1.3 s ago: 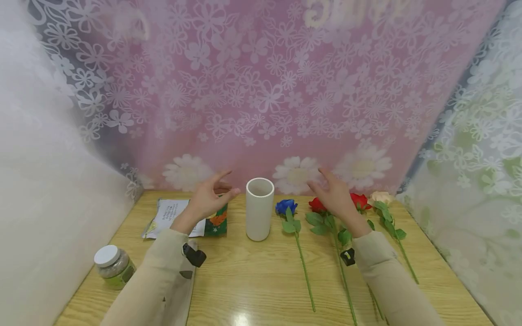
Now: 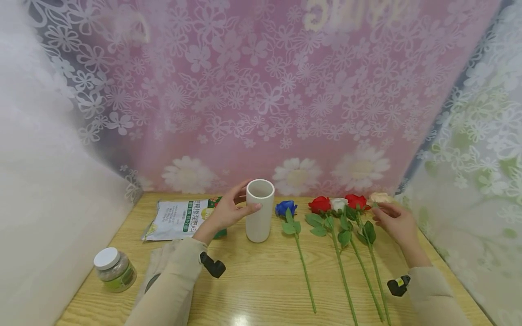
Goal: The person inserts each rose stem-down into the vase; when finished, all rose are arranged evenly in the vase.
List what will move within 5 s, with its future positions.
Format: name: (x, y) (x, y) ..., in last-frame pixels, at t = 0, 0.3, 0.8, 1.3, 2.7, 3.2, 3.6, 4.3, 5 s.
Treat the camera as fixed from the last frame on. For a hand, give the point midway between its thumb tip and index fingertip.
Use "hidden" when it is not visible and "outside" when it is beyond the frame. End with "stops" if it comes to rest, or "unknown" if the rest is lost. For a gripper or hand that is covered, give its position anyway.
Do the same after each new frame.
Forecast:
peach rose: (385, 216) (385, 216) (385, 216) (385, 216) (392, 211) (383, 193) (363, 171) (345, 162) (327, 150)
right hand: (378, 205) (390, 214) (406, 227) (407, 236) (397, 226) (382, 210) (366, 194) (340, 178) (313, 166)

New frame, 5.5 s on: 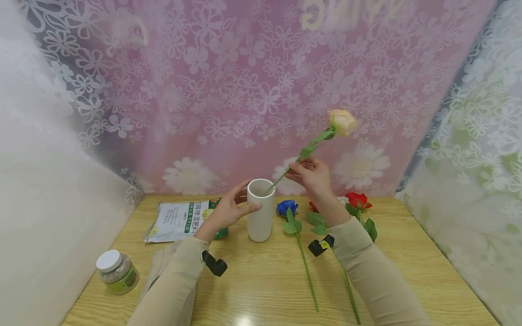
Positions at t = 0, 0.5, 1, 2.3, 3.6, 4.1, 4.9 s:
peach rose: (315, 145) (297, 140) (282, 142) (273, 169) stops
right hand: (299, 163) (286, 166) (276, 175) (309, 180) (378, 216) (383, 228) (377, 234)

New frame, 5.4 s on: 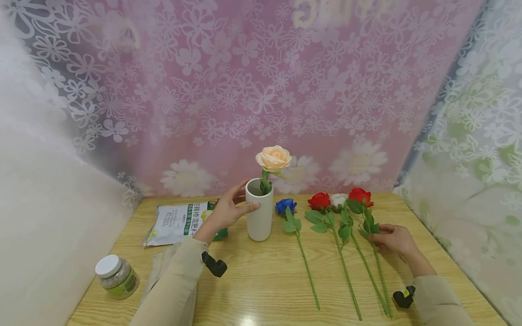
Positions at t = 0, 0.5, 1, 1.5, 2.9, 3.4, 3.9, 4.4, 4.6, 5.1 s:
red rose: (369, 227) (373, 223) (373, 214) (366, 197) (349, 164) (348, 149) (358, 140) (326, 143) (313, 146) (292, 152)
right hand: (380, 230) (380, 224) (379, 213) (373, 199) (349, 170) (346, 152) (350, 142) (321, 148) (310, 152) (285, 164)

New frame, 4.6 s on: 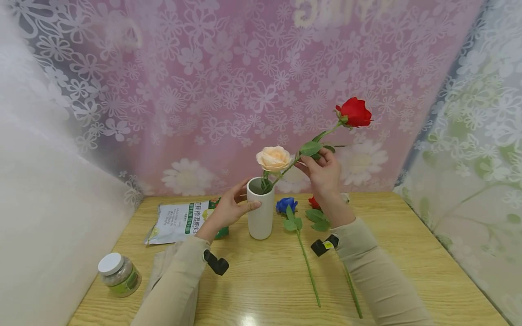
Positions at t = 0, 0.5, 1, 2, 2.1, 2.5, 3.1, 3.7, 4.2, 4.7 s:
red rose: (314, 145) (293, 151) (280, 153) (273, 156) (274, 156) (283, 156) stops
right hand: (310, 151) (286, 163) (277, 171) (274, 186) (275, 186) (285, 183) (328, 193) (357, 212) (368, 226) (363, 233)

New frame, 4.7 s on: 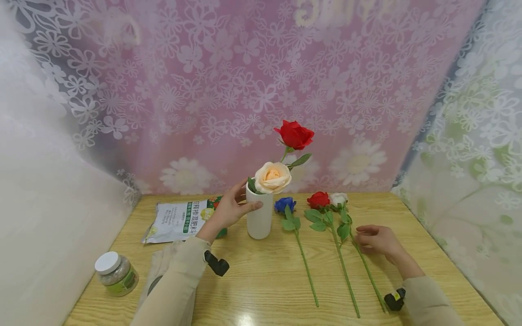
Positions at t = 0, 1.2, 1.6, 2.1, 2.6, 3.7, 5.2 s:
white rose: (349, 228) (356, 223) (364, 203) (359, 183) (364, 160) (346, 146) (287, 156)
right hand: (361, 233) (364, 228) (367, 209) (361, 189) (357, 167) (328, 152) (279, 175)

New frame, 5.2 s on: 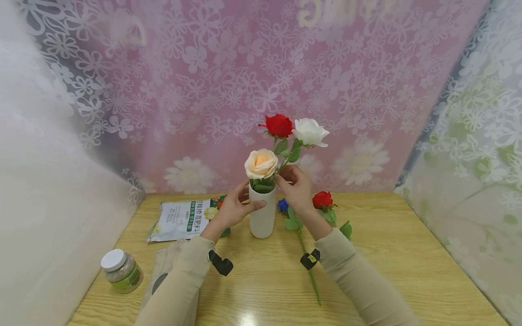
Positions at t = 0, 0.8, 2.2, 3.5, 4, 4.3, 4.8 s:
white rose: (290, 156) (287, 159) (286, 165) (290, 167) stops
red rose: (330, 217) (330, 217) (330, 217) (330, 217) (330, 217) (330, 217) (335, 229)
right hand: (282, 174) (279, 180) (283, 182) (340, 207) (343, 222) (342, 230) (342, 234)

